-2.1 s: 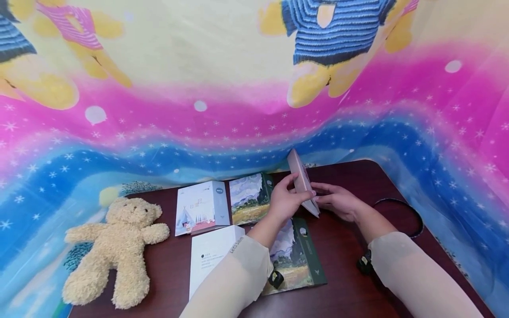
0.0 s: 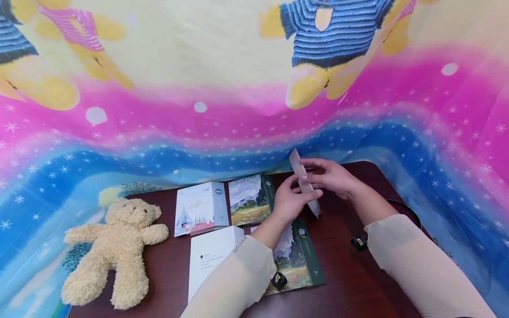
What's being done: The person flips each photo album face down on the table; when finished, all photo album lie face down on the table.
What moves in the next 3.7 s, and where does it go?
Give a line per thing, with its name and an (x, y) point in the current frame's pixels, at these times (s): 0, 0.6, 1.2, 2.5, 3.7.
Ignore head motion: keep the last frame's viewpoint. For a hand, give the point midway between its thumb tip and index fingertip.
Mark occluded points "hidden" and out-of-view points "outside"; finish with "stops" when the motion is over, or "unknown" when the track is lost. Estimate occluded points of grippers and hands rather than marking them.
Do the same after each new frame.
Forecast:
pale pink photo album with red characters: (305, 183) (309, 181) (311, 181) (319, 184) (313, 184)
left hand: (312, 181) (317, 182) (320, 184) (319, 196) (312, 196)
right hand: (304, 169) (312, 168) (319, 166) (337, 171) (338, 178)

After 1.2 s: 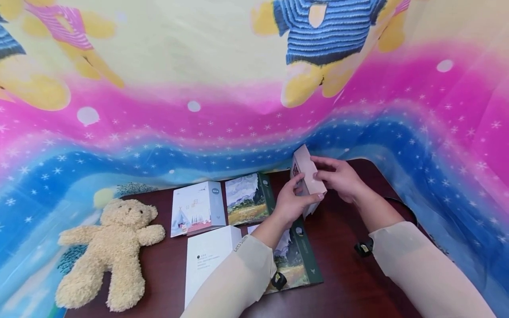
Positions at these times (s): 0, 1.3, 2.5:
left hand: (316, 183) (316, 195) (308, 195)
right hand: (315, 165) (333, 169) (334, 176)

